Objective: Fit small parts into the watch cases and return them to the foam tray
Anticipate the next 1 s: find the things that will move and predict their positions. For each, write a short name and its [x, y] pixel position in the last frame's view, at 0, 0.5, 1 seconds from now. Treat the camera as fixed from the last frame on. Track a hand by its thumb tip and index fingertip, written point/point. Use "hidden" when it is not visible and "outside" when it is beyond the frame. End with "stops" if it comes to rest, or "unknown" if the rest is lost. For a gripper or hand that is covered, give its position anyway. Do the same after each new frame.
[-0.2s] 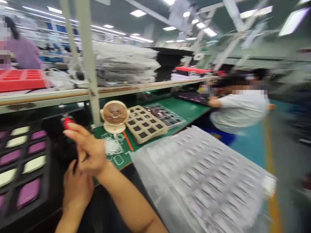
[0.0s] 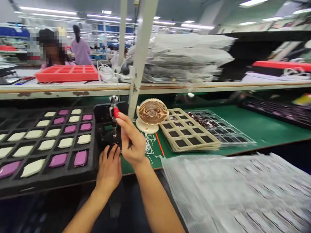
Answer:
right hand: [123, 133]/[117, 120] [115, 126]/[112, 114] [115, 125]/[114, 114]

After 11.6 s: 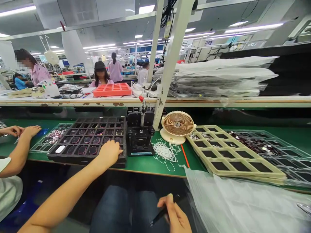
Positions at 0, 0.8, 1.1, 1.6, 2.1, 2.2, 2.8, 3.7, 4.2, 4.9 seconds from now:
black tweezers: hidden [165, 170] [153, 162] [148, 172] [143, 182] [145, 175] [160, 185] [158, 197] [176, 170] [228, 132]
purple watch case: hidden [108, 140] [124, 155] [133, 165] [134, 169] [134, 170] [139, 174] [138, 175] [140, 173] [151, 181]
left hand: [120, 150]/[119, 149] [105, 142]/[108, 135] [120, 155]/[123, 148] [132, 168]/[132, 160] [133, 168]/[133, 162] [135, 170]/[133, 163] [143, 172]/[143, 170] [141, 171]/[143, 169] [142, 171]/[144, 170] [154, 179]/[156, 178]

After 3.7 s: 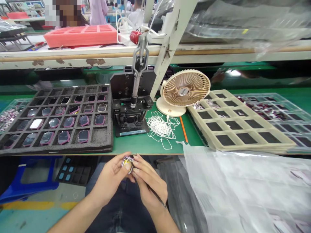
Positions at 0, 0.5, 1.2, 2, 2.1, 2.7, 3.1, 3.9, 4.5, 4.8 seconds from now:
black tweezers: [154, 192] [179, 155] [271, 94] [228, 106] [228, 106] [198, 155] [160, 165] [157, 167] [158, 178] [168, 190]
purple watch case: [128, 164] [130, 161] [144, 171] [135, 177] [137, 178] [143, 174] [139, 171] [138, 173] [145, 185] [150, 197]
left hand: [132, 162]/[134, 154] [133, 160]/[135, 155] [150, 173]/[151, 166] [142, 181]/[139, 173] [143, 181]/[140, 174] [146, 176]/[147, 173] [135, 174]/[142, 173] [135, 175]/[141, 174] [140, 185]/[144, 186] [151, 195]/[152, 189]
right hand: [136, 174]/[133, 171] [165, 143]/[164, 138] [238, 88]/[233, 88] [221, 113]/[224, 111] [221, 112]/[225, 111] [183, 152]/[180, 152] [143, 171]/[145, 175] [140, 172]/[146, 177] [144, 181]/[147, 177] [160, 191]/[161, 191]

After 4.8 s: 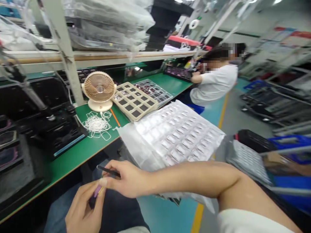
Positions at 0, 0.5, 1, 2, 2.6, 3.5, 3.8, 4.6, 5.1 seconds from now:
black tweezers: [109, 172] [171, 113] [169, 114] [106, 181] [101, 203] [97, 188] [100, 187] [95, 160] [95, 114]
purple watch case: [98, 190] [107, 185] [101, 181] [83, 188] [79, 192] [79, 189] [81, 188] [84, 177] [60, 136]
purple watch back cover: hidden [167, 116] [159, 115] [85, 187] [79, 192] [78, 187] [81, 187] [84, 176] [60, 136]
left hand: [101, 187]/[98, 181] [109, 184]/[109, 179] [97, 176]/[104, 170] [82, 197]/[76, 181] [84, 200]/[71, 189] [74, 192]/[68, 183] [80, 189]/[80, 183] [81, 183]/[81, 172] [65, 144]/[71, 134]
right hand: [101, 178]/[107, 177] [167, 115]/[170, 116] [156, 117]/[158, 117] [89, 195]/[88, 188] [92, 193]/[80, 191] [84, 193]/[89, 190] [87, 190]/[86, 186] [78, 167]/[93, 174] [77, 114]/[92, 126]

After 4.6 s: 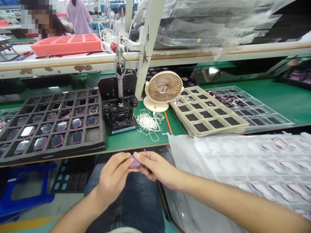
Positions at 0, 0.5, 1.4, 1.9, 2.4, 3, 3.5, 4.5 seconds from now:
black tweezers: [146, 154] [162, 113] [105, 36] [128, 114] [134, 136] [140, 143] [140, 189] [147, 185]
red-handled press lever: [115, 47] [115, 47] [116, 48] [119, 85] stops
purple watch case: [134, 162] [120, 121] hidden hidden hidden hidden hidden hidden
purple watch case: [76, 137] [76, 137] [76, 137] [76, 137] [79, 134] [94, 158] [112, 177] [114, 175]
purple watch back cover: [134, 162] [120, 121] hidden hidden hidden hidden hidden hidden
left hand: [129, 166]/[134, 158] [122, 129]/[128, 123] [116, 126]/[124, 115] [99, 155]/[105, 144] [82, 135]/[82, 131] [91, 155]/[95, 149] [117, 174]/[124, 164] [113, 170]/[119, 162]
right hand: [133, 152]/[140, 165] [147, 108]/[153, 123] [101, 43]/[107, 44] [121, 98]/[114, 88] [130, 121]/[128, 134] [128, 149]/[129, 146] [129, 186]/[113, 182] [136, 183]/[122, 178]

